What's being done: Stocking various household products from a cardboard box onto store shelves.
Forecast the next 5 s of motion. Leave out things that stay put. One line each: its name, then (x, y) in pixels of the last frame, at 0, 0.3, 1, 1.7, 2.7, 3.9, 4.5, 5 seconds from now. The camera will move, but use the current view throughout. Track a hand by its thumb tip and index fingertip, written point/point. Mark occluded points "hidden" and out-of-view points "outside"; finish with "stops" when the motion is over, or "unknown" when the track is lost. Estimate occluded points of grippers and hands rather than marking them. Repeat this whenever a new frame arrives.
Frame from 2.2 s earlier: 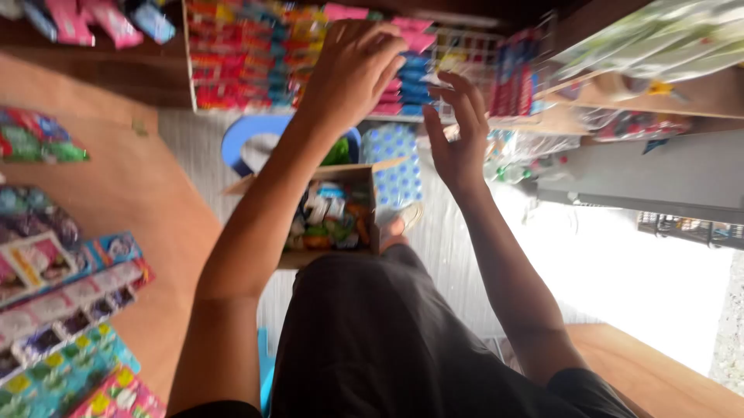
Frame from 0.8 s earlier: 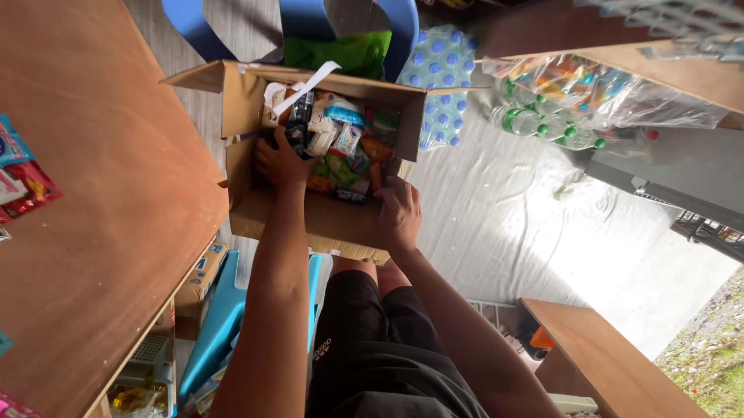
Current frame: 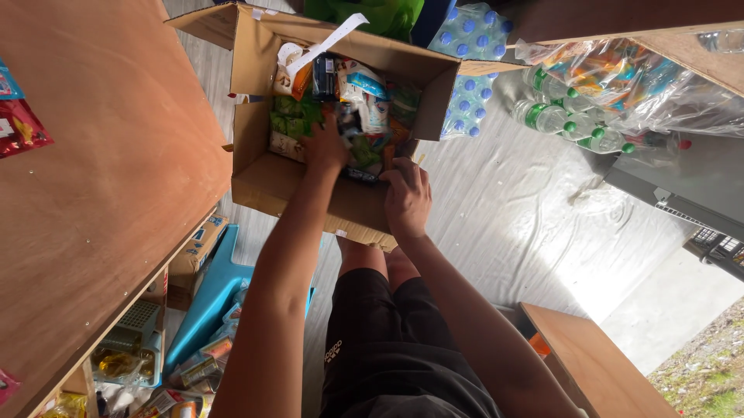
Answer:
dark blue snack packet: (324, 79) (324, 79) (324, 79) (342, 96) outside hidden hidden hidden
left hand: (352, 150)/(332, 111) (398, 165)/(390, 151) (357, 130)/(330, 110) (342, 107)/(334, 94) (616, 189)/(627, 131) outside outside/(691, 202) (651, 262)/(597, 211)
right hand: (394, 182)/(385, 178) (399, 185)/(392, 180) (399, 188)/(393, 185) (404, 188)/(401, 182) unknown

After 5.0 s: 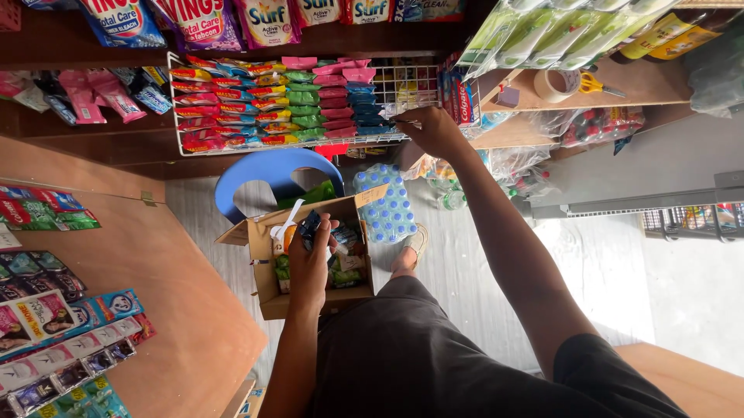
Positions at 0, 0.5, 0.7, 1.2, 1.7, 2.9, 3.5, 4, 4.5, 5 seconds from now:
dark blue snack packet: (309, 226) (315, 223) (320, 208) (380, 196) (380, 198) (394, 118) stops
left hand: (325, 221)/(330, 219) (331, 218)/(336, 212) (323, 208)/(340, 199) (387, 206)/(371, 181) (375, 212)/(364, 190) (340, 222)/(335, 209) (347, 219)/(342, 207) (320, 226)/(318, 214) (269, 244)/(269, 236) (312, 267)/(308, 267)
right hand: (400, 126)/(397, 119) (400, 128)/(397, 123) (405, 112)/(399, 104) (389, 193)/(382, 185) (393, 201)/(390, 174) (399, 116)/(397, 110) (391, 123)/(387, 114) (393, 120)/(388, 112) (397, 121)/(394, 107) (361, 263)/(357, 260)

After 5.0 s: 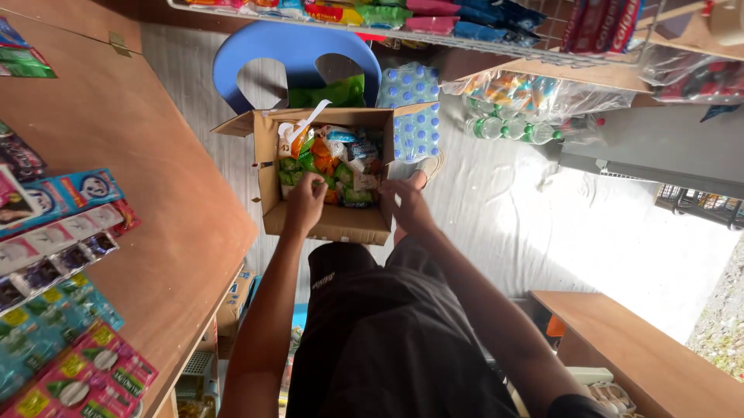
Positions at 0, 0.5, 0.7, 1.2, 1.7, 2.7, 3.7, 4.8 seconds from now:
dark blue snack packet: (363, 149) (363, 149) (363, 149) (363, 149) (367, 151) (417, 166) (425, 169) outside
dark blue snack packet: hidden hidden hidden hidden hidden (373, 211) (392, 199) (357, 222)
left hand: (325, 184)/(321, 182) (347, 199)/(338, 192) (349, 203)/(337, 195) (370, 201)/(341, 186) (364, 156)/(361, 137) (397, 188)/(398, 171) (387, 151)/(388, 136) (360, 174)/(368, 165)
right hand: (387, 194)/(384, 189) (365, 219)/(362, 207) (365, 220)/(361, 207) (367, 218)/(362, 203) (368, 218)/(363, 200) (430, 162)/(417, 164) (429, 188)/(419, 185) outside

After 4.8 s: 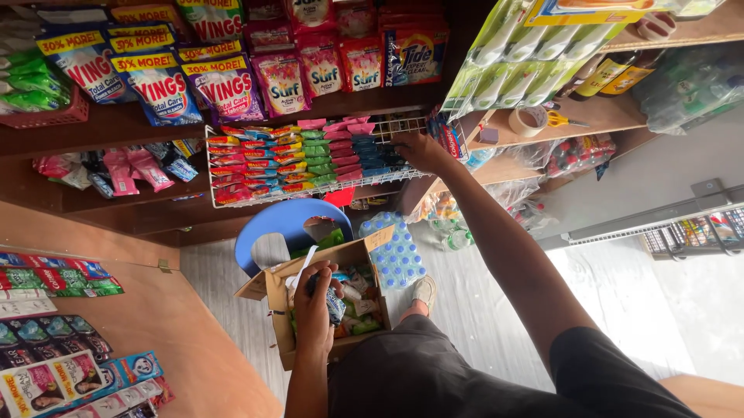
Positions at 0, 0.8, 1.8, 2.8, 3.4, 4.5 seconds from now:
dark blue snack packet: (332, 304) (349, 244) (374, 239) (395, 124) (387, 143) hidden
left hand: (325, 269)/(330, 263) (319, 235)/(328, 229) (344, 246)/(343, 243) (310, 264)/(313, 258) (300, 275)/(303, 269) (322, 334)/(318, 330)
right hand: (398, 149)/(392, 141) (374, 241)/(364, 227) (399, 227)/(399, 231) (401, 120)/(400, 114) (385, 137)/(383, 134) (362, 344)/(361, 328)

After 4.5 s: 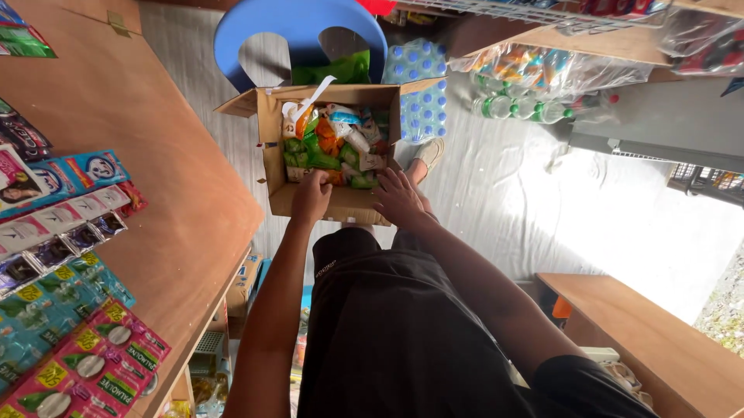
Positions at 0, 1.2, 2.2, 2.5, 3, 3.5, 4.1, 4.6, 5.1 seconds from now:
orange snack packet: (335, 178) hidden (530, 63) (596, 2) (571, 10) stops
green snack packet: (325, 161) (325, 157) (382, 149) (371, 159) (405, 136) (658, 44) outside (638, 35) outside
left hand: (330, 183)/(326, 176) (343, 168)/(345, 161) (404, 150)/(406, 145) (385, 150)/(393, 143) (417, 142)/(416, 122) (633, 77)/(645, 18) outside outside outside
right hand: (373, 207)/(375, 190) (375, 199)/(378, 190) (550, 95)/(566, 65) (587, 10)/outside outside (672, 66)/(685, 39) outside (663, 60)/(649, 28) (653, 13)/outside

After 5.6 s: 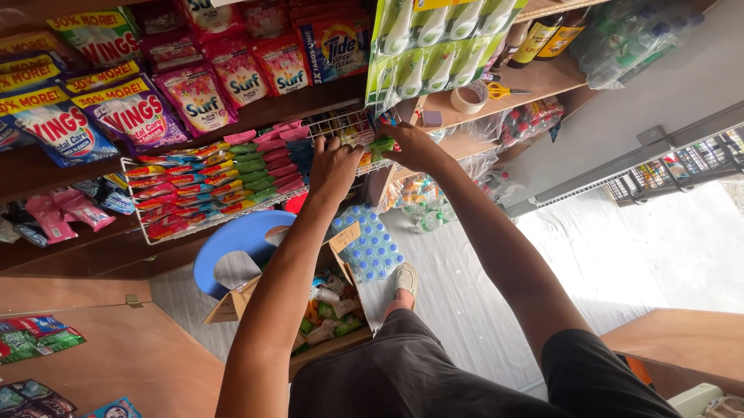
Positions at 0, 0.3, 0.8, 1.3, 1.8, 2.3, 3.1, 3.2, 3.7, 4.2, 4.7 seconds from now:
green snack packet: (382, 146) (378, 146) (375, 150) (380, 152) (380, 147) (369, 158) stops
orange snack packet: hidden hidden hidden hidden hidden hidden (300, 297) (300, 297) (296, 305) (321, 272) (338, 141)
left hand: (353, 155)/(358, 151) (353, 155)/(359, 149) (352, 157)/(353, 153) (353, 158)/(355, 153) (351, 156)/(353, 148) (288, 294)/(285, 308) (309, 308)/(309, 306) (301, 306)/(302, 303) (302, 318)/(295, 312) (315, 289)/(315, 275) (299, 282)/(298, 266)
right hand: (383, 156)/(379, 136) (380, 154)/(372, 140) (384, 154)/(371, 141) (391, 153)/(378, 147) (387, 150)/(370, 140) (355, 280)/(350, 269) (327, 332)/(324, 326) (327, 327)/(321, 320) (337, 318)/(330, 312) (335, 265)/(327, 251) (353, 146)/(347, 134)

